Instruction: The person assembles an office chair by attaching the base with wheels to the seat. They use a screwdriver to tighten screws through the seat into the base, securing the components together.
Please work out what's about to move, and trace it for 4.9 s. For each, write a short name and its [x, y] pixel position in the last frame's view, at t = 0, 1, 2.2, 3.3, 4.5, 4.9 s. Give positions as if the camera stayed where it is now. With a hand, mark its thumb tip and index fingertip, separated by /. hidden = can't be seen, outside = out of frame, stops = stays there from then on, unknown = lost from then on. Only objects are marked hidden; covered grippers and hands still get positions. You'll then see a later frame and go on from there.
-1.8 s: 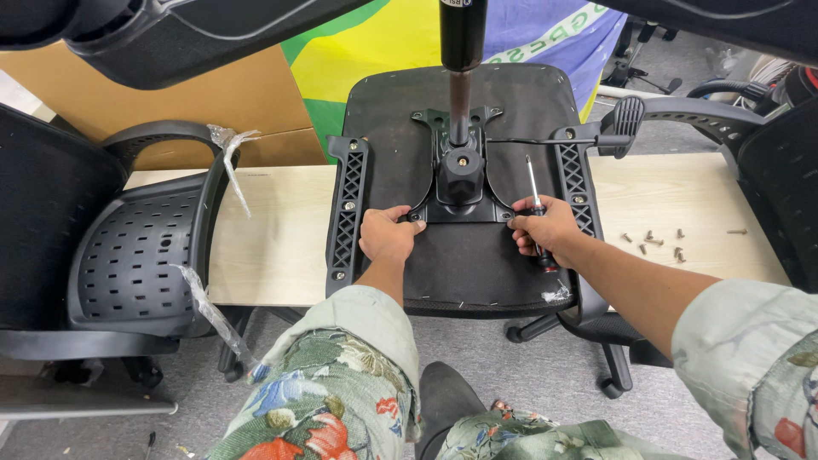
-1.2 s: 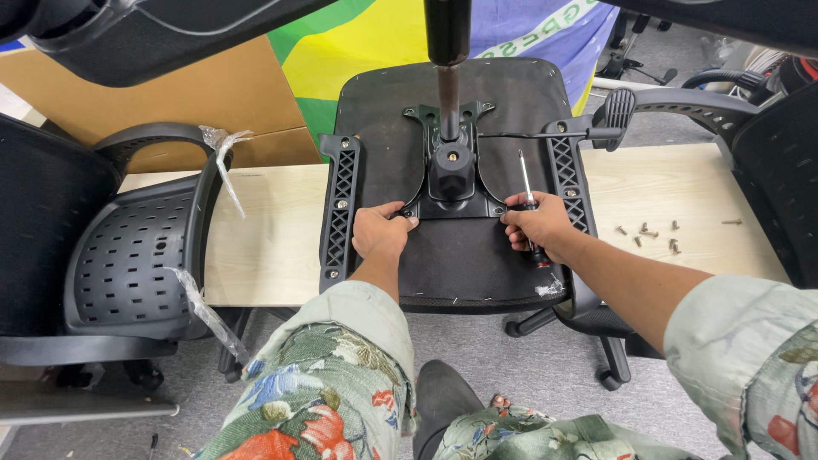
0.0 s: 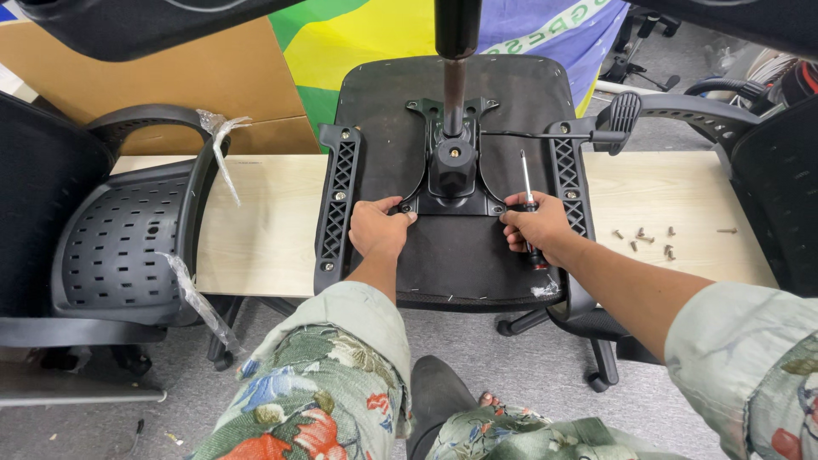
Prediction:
red and black screwdriver: [530, 208] [529, 207] [610, 241] [598, 242] [595, 268] [624, 281]
wheeled chair base with gas lift and mounting plate: [456, 50] [457, 51] [454, 22] stops
left hand: [413, 217]/[398, 198] [416, 223]/[393, 199] [441, 239]/[408, 219] [454, 248]/[411, 220] [472, 274]/[426, 251] [488, 298]/[450, 260]
right hand: [503, 218]/[508, 206] [505, 215]/[510, 206] [607, 236]/[602, 241] [585, 243]/[590, 239] [588, 244]/[584, 249] [592, 270]/[604, 285]

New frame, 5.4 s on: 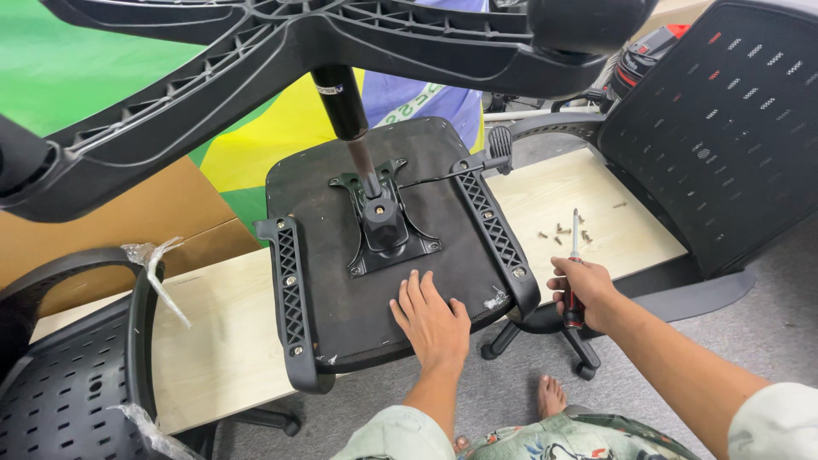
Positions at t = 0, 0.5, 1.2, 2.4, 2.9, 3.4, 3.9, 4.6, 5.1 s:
red and black screwdriver: [574, 268] [557, 219] [521, 117] [418, 155] stops
wheeled chair base with gas lift and mounting plate: [341, 105] [341, 105] [341, 105] [335, 128] stops
left hand: [453, 301]/[426, 273] [454, 257]/[437, 241] [443, 243]/[422, 262] [439, 242]/[409, 264] [438, 243]/[408, 264] [438, 243]/[408, 265] [437, 244]/[408, 264] [438, 245]/[408, 265] [436, 254]/[410, 264]
right hand: [554, 261]/[558, 273] [536, 225]/[540, 229] [502, 120]/[509, 141] [419, 168]/[410, 168] stops

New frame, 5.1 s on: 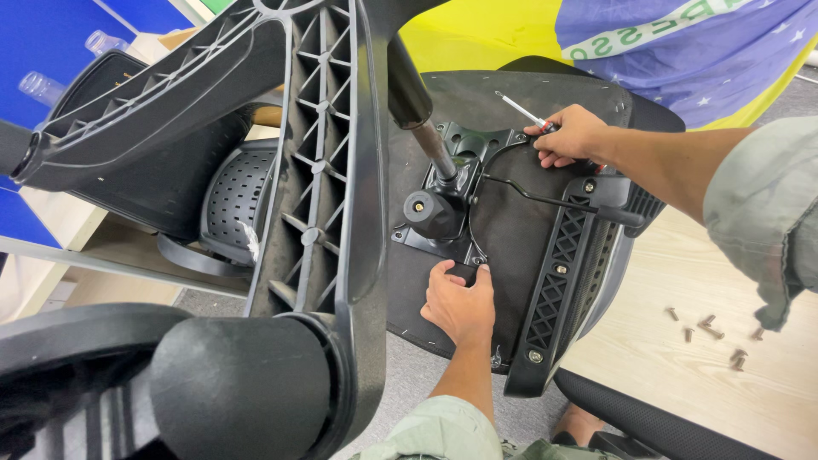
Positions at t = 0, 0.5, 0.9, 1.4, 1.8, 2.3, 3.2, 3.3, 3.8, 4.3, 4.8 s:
red and black screwdriver: [546, 125] [542, 124] [557, 109] [787, 189] [775, 398] [770, 376] [788, 383] [790, 387] [789, 391] [758, 370] [710, 358]
wheeled chair base with gas lift and mounting plate: [403, 91] [397, 88] [355, 83] stops
small metal screw: hidden hidden hidden [772, 365] [772, 365] [772, 365] [772, 365] [807, 360] [800, 363] [723, 366] [514, 438]
left hand: [484, 269]/[452, 265] [482, 272]/[456, 269] [486, 272]/[472, 275] [488, 272]/[478, 281] [485, 276]/[476, 284] [491, 280]/[482, 288] [493, 281]/[484, 289] [493, 281]/[484, 289] [496, 282]/[482, 286] [497, 281]/[483, 270] [518, 281]/[496, 260]
right hand: [538, 142]/[530, 136] [535, 141]/[525, 134] [538, 116]/[545, 125] [763, 179]/[765, 187] [750, 390]/[750, 401] [750, 375]/[750, 380] [768, 383]/[773, 384] [771, 386]/[773, 387] [766, 393]/[775, 390] [731, 382]/[757, 371] [677, 377]/[704, 354]

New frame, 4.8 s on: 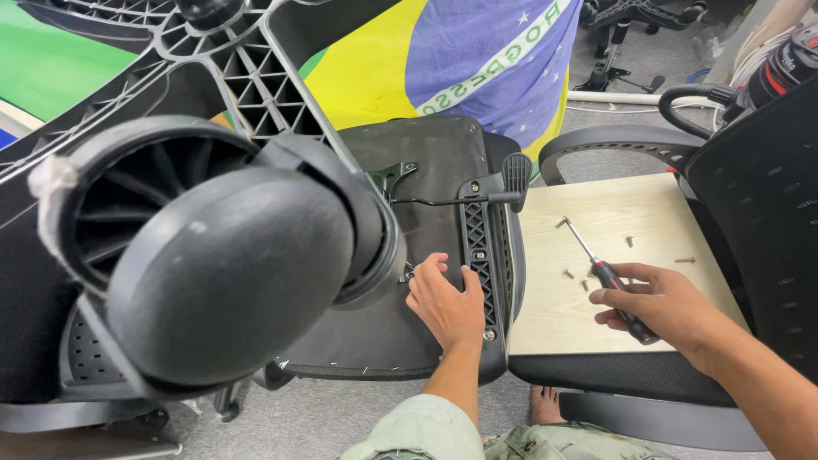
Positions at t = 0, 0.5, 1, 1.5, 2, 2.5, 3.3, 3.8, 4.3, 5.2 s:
red and black screwdriver: [607, 279] [519, 297] [437, 322] [402, 347] [410, 360] [413, 326] [340, 276] [317, 275] [325, 275] [321, 280]
small metal screw: [562, 222] [404, 307] [261, 377] [140, 438] [225, 390] [200, 388] [182, 374] hidden hidden hidden
left hand: [465, 269]/[443, 257] [410, 303]/[384, 290] [353, 335]/[323, 323] [359, 321]/[343, 300] [367, 317]/[374, 304] [353, 318]/[354, 315] [336, 304]/[340, 298] [330, 313]/[314, 295] [320, 306]/[314, 292] [333, 296]/[330, 286]
right hand: [595, 297]/[602, 281] [506, 314]/[514, 293] [425, 339]/[435, 319] [392, 368]/[405, 341] [404, 367]/[414, 368] [397, 344]/[421, 352] [333, 305]/[343, 298] [328, 291]/[328, 279] [341, 287]/[341, 278] [327, 302]/[342, 283]

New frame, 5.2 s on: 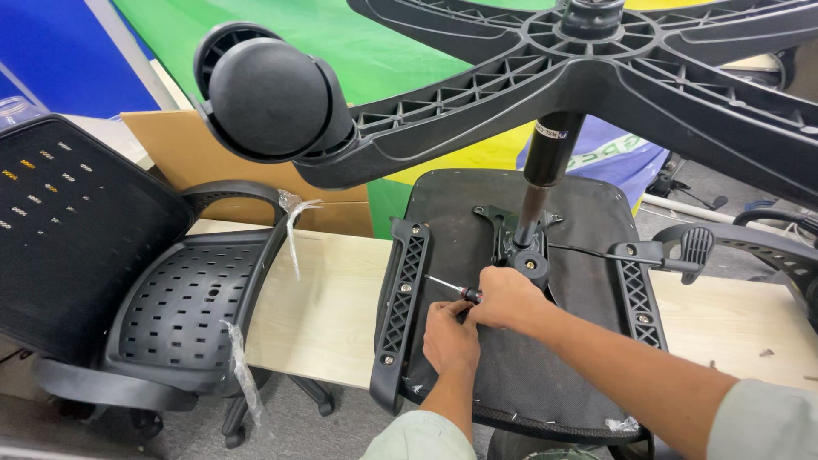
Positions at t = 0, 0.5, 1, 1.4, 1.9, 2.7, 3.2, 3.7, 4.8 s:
red and black screwdriver: [470, 295] [491, 255] [492, 260] [492, 258] [484, 257] stops
right hand: [476, 319]/[491, 303] [499, 261]/[496, 238] [496, 265]/[498, 246] [494, 262]/[497, 240] [479, 257]/[479, 227] [481, 279]/[467, 226] [475, 280]/[471, 224] [478, 285]/[480, 215] [474, 290]/[483, 218]

